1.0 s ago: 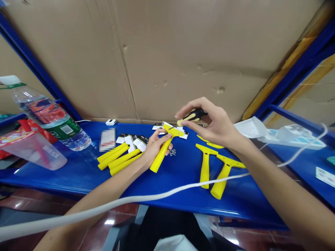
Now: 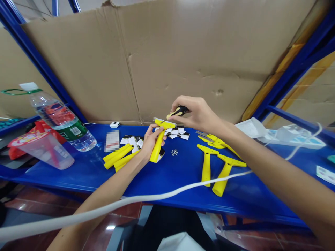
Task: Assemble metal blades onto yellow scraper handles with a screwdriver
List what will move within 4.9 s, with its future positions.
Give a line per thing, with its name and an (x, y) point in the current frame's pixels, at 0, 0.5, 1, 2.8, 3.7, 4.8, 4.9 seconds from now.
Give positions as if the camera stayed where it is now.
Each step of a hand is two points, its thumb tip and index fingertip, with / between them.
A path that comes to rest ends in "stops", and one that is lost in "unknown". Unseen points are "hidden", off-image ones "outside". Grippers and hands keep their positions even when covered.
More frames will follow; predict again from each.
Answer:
yellow scraper with fitted blade: (159, 141) (160, 142) (150, 125) (150, 128) (182, 85) (202, 105) (201, 100)
black and yellow screwdriver: (176, 113) (177, 109) (175, 121) (173, 120) (206, 118) (224, 98) (222, 96)
black and white packaging sleeve: hidden hidden hidden (165, 125) (180, 127) (201, 79) (201, 78)
left hand: (167, 128)/(159, 126) (168, 129)/(161, 127) (152, 115)/(146, 113) (150, 116)/(148, 117) (182, 65)/(177, 64) (185, 66)/(191, 75) (182, 64)/(189, 74)
right hand: (170, 117)/(175, 113) (170, 111)/(176, 103) (167, 125)/(176, 126) (166, 130)/(170, 126) (189, 123)/(194, 124) (207, 79)/(217, 91) (205, 80)/(217, 90)

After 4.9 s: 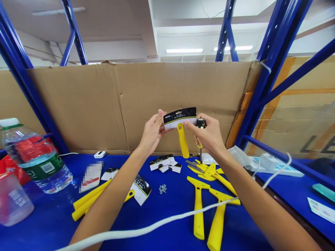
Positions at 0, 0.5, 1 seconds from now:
yellow scraper with fitted blade: (182, 136) (178, 143) (176, 158)
black and yellow screwdriver: (200, 133) (206, 136) (210, 134)
black and white packaging sleeve: (180, 118) (178, 122) (186, 140)
left hand: (162, 109)/(170, 114) (174, 121)/(170, 120) (182, 132)/(183, 129)
right hand: (183, 120)/(195, 127) (189, 120)/(193, 119) (192, 134)/(186, 127)

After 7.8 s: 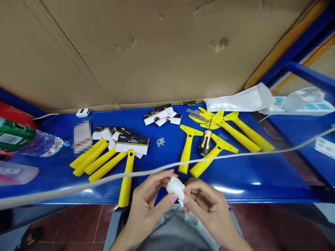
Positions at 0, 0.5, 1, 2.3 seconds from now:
left hand: (174, 193)/(174, 174) (176, 198)/(175, 177) (182, 203)/(178, 181) unknown
right hand: (183, 197)/(182, 198) (177, 189)/(178, 189) (184, 185)/(183, 189) unknown

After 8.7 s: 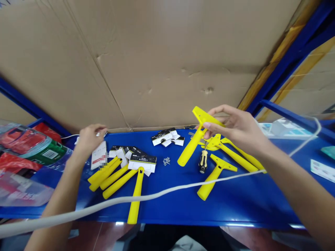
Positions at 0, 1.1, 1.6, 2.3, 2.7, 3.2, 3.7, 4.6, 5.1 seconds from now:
yellow scraper handle: (195, 139) (148, 140) (156, 149) (175, 169) (166, 148) (155, 141) (160, 146) (162, 158) (158, 170)
metal scraper blade: hidden hidden hidden hidden (196, 132) (188, 125) (195, 104) (171, 136) (169, 148)
left hand: (109, 129)/(108, 130) (152, 137)/(156, 134) (162, 145)/(161, 143) (176, 176)/(179, 168) (165, 153)/(166, 146) (158, 145)/(156, 136) (165, 150)/(161, 141) (171, 153)/(169, 144) (167, 151)/(168, 150)
right hand: (202, 125)/(206, 119) (194, 155)/(194, 150) (205, 133)/(204, 133) (194, 142)/(202, 142) (193, 142)/(198, 140) (186, 127)/(191, 127) (193, 100)/(198, 102) (166, 135)/(170, 137) (164, 147)/(173, 149)

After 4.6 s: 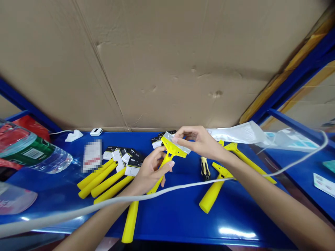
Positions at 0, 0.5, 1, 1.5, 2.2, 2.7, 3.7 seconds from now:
yellow scraper handle: (164, 165) (160, 179) (154, 170) (152, 167) (152, 169) (153, 170) (154, 172)
metal scraper blade: (177, 142) (173, 155) (160, 147) (156, 143) (158, 144) (159, 145) (162, 145)
yellow plastic clamp plate: (196, 145) (196, 145) (196, 145) (194, 145) (195, 117) (183, 112) (159, 147)
left hand: (175, 162)/(172, 150) (172, 158)/(170, 157) (161, 150)/(159, 155) (158, 145)/(156, 151) (158, 146)/(158, 155) (160, 146)/(158, 154) (161, 150)/(162, 155)
right hand: (171, 141)/(175, 143) (167, 154)/(177, 156) (181, 133)/(183, 136) (191, 148)/(191, 144) (199, 106)/(197, 108) (184, 114)/(188, 123) (162, 147)/(163, 147)

